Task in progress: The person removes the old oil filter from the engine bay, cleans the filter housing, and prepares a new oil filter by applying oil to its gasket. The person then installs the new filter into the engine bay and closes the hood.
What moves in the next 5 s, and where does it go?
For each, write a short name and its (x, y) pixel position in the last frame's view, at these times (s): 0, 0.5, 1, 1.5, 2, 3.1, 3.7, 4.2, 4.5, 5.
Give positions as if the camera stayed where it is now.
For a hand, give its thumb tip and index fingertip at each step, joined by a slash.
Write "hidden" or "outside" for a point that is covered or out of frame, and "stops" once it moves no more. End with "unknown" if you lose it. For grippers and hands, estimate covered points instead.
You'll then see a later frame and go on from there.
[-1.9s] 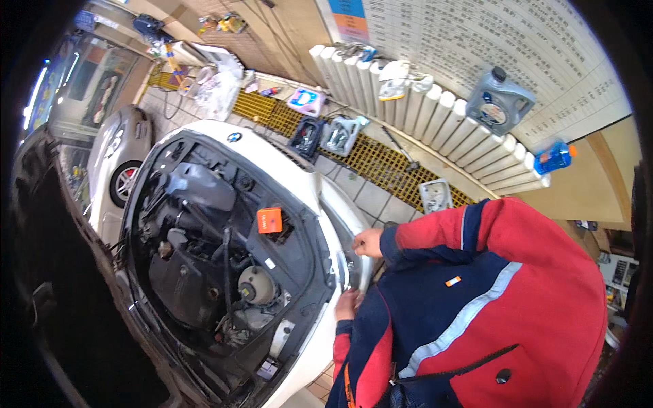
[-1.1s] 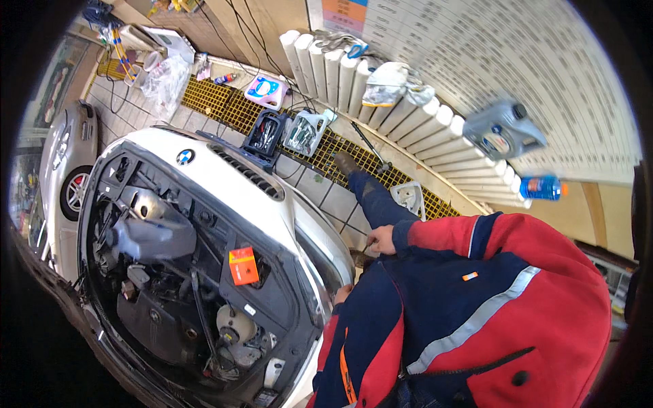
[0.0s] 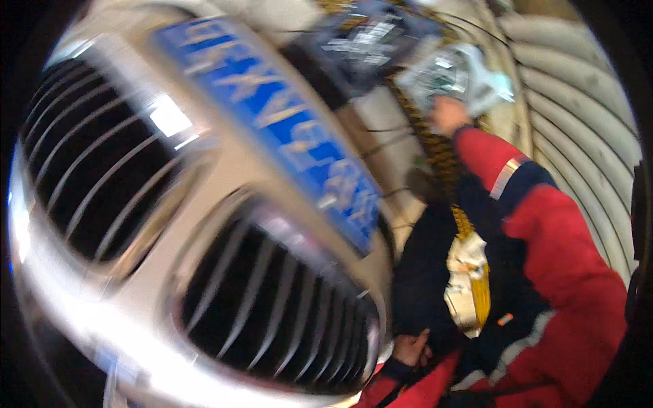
black and silver oil filter cap: (101, 300) (101, 300) (101, 300) (100, 293) (97, 292) (117, 311) (115, 350) outside outside outside
dirty brown oil filter: hidden hidden hidden hidden hidden (109, 295) (109, 352) outside outside outside
small screwdriver: hidden hidden (168, 406) hidden hidden (158, 346) hidden hidden hidden (387, 405)
left hand: (428, 328)/(428, 352) (380, 392)/(382, 390) (133, 332)/(138, 330) (102, 287)/(101, 297) (98, 286)/(98, 294) (113, 319)/(120, 310) (125, 356)/(113, 347) outside outside outside
right hand: (432, 116)/(438, 115) (514, 198)/(514, 186) outside (163, 356)/(152, 349) (167, 360)/(152, 353) (170, 354)/(156, 348) (161, 348)/(151, 343) outside (430, 398)/(401, 385) outside/(388, 403)

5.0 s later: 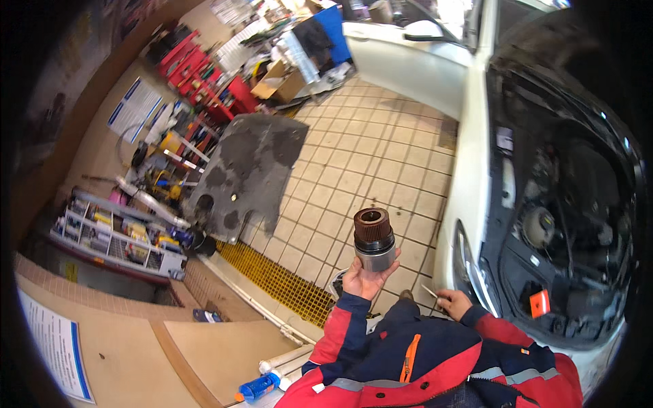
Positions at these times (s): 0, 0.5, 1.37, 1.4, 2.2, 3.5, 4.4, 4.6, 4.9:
black and silver oil filter cap: (375, 251) (275, 198) (236, 144) (234, 143) (195, 141) (174, 146) (177, 153) (182, 156) (186, 160)
dirty brown oil filter: (372, 225) (261, 183) (226, 138) (224, 138) (189, 138) (169, 144) (173, 149) (179, 152) (181, 158)
small screwdriver: (434, 295) (317, 185) (245, 120) (243, 120) (203, 125) (178, 131) (173, 141) (173, 136) (174, 120)
left hand: (354, 256)/(378, 237) (268, 206)/(275, 190) (231, 145)/(235, 146) (229, 144)/(233, 145) (187, 144)/(193, 144) (170, 147)/(174, 148) (177, 150)/(176, 155) (184, 154)/(179, 161) (185, 161)/(184, 162)
right hand: (438, 301)/(434, 297) (325, 188)/(317, 181) (254, 119)/(247, 117) (251, 119)/(244, 117) (207, 125)/(203, 123) (184, 130)/(180, 129) (179, 141)/(176, 139) (177, 134)/(174, 132) (178, 121)/(178, 119)

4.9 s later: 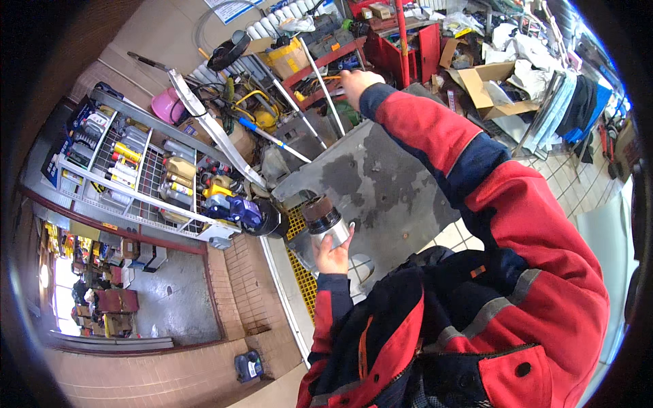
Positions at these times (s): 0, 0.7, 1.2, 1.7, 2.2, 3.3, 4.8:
black and silver oil filter cap: (329, 230) (330, 241) (329, 227) (328, 242) (320, 237) (319, 217) (200, 278)
dirty brown oil filter: (317, 209) (311, 222) (321, 200) (329, 217) (316, 210) (303, 187) (242, 160)
small screwdriver: (337, 78) (355, 136) (371, 196) (358, 208) (353, 209) (332, 195) (255, 172)
left hand: (327, 239)/(320, 222) (313, 254)/(326, 221) (315, 239)/(325, 212) (321, 254)/(323, 225) (307, 246)/(318, 225) (310, 229)/(310, 204) (195, 288)/(204, 272)
right hand: (349, 91)/(348, 82) (441, 197)/(442, 199) (383, 203)/(378, 194) (369, 208)/(363, 202) (361, 213)/(358, 206) (336, 198)/(334, 199) (255, 169)/(256, 171)

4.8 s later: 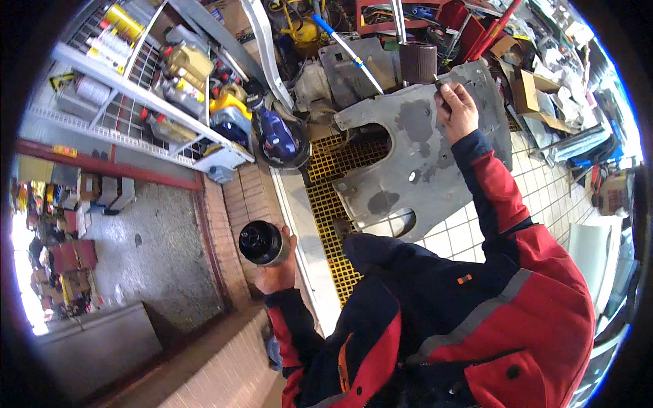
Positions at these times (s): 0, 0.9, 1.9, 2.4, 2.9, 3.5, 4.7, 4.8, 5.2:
black and silver oil filter cap: (263, 243) (200, 103) (207, 86) (222, 26) (263, 49) (417, 277) outside stops
dirty brown oil filter: (418, 63) outside outside hidden hidden hidden hidden hidden hidden
small screwdriver: (440, 90) (369, 7) (354, 59) (349, 79) (362, 219) (385, 295) (418, 390) (425, 394) outside
left hand: (260, 265)/(265, 231) (195, 137)/(217, 121) (213, 116)/(219, 113) (208, 60)/(228, 53) (248, 69)/(274, 54) (403, 244)/(416, 258) outside outside outside
right hand: (444, 86)/(442, 89) (367, 6)/(369, 5) outside (349, 79)/(351, 80) (357, 218)/(361, 218) (378, 299)/(378, 297) (424, 386)/(419, 384) (430, 390)/(425, 389) outside

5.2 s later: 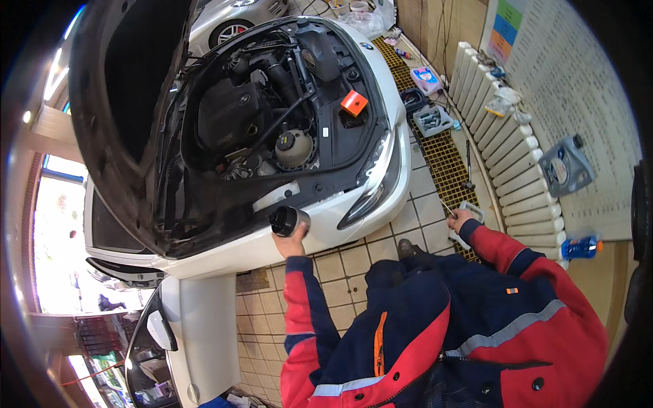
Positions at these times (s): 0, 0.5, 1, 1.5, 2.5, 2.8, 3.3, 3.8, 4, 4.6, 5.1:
black and silver oil filter cap: (289, 221) (283, 185) stops
small screwdriver: (450, 211) (436, 178) hidden hidden (369, 145) (368, 129) (359, 105) (347, 130) (345, 125) (356, 134) (349, 134)
orange cardboard filter box: (354, 103) (354, 103) (353, 105) (346, 128) (361, 156) (362, 148) (324, 140) (334, 143) (336, 144) (341, 148) (342, 155)
left hand: (304, 224)/(282, 221) (301, 193)/(275, 201) (301, 202)/(271, 217) (341, 181)/(329, 184) (367, 166)/(348, 154) (368, 161)/(345, 149) (335, 153)/(312, 138) (346, 160)/(319, 143) (348, 161)/(322, 146) (352, 163)/(328, 144) (320, 151)/(329, 145)
right hand: (448, 222)/(451, 222) (431, 185)/(435, 188) (368, 115)/(360, 94) (361, 133)/(342, 121) (379, 153)/(361, 147) (376, 141)/(356, 138) (351, 118)/(348, 103) (353, 141)/(346, 132) (352, 143)/(348, 131) (354, 143)/(350, 142) (358, 145)/(348, 137)

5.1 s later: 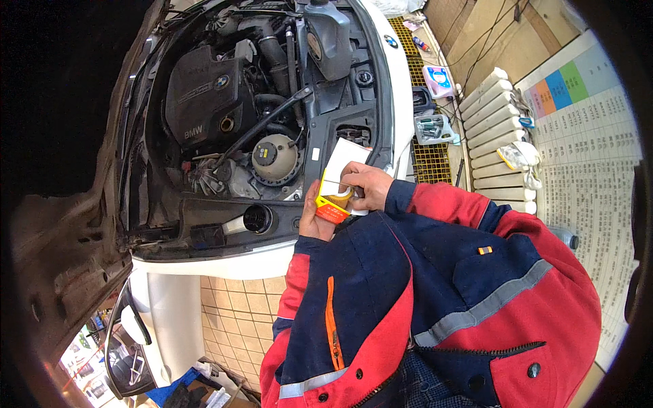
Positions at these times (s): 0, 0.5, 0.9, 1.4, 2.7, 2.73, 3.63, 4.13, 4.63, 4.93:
black and silver oil filter cap: (258, 219) (258, 219) (258, 219) (258, 219) (258, 219) (258, 219) (258, 219) (258, 220) (263, 213) (284, 227)
small screwdriver: (347, 186) (365, 173) (387, 168) (396, 165) (367, 175) (366, 177) (344, 178) (329, 179) (330, 151) (330, 150)
orange cardboard filter box: (333, 206) (319, 199) (316, 188) (325, 177) (357, 128) stops
clean yellow oil filter: (342, 195) (336, 172) (360, 146) (374, 155) (362, 193) (362, 195) (339, 181) (318, 197) (301, 176) (301, 176)
left hand: (307, 197)/(318, 181) (292, 196)/(314, 180) (289, 192)/(309, 177) (305, 179)/(322, 177) (344, 199)/(347, 197) (346, 203)/(349, 201) (286, 236)/(278, 234) (280, 219)/(247, 220) (271, 219)/(263, 202) (296, 238)/(281, 202)
right hand: (354, 203)/(345, 191) (356, 189)/(350, 171) (385, 145)/(357, 147) (401, 150)/(374, 150) (362, 186)/(364, 194) (362, 190)/(365, 197) (345, 195)/(341, 156) (324, 208)/(319, 175) (306, 179)/(311, 156) (306, 181)/(306, 149)

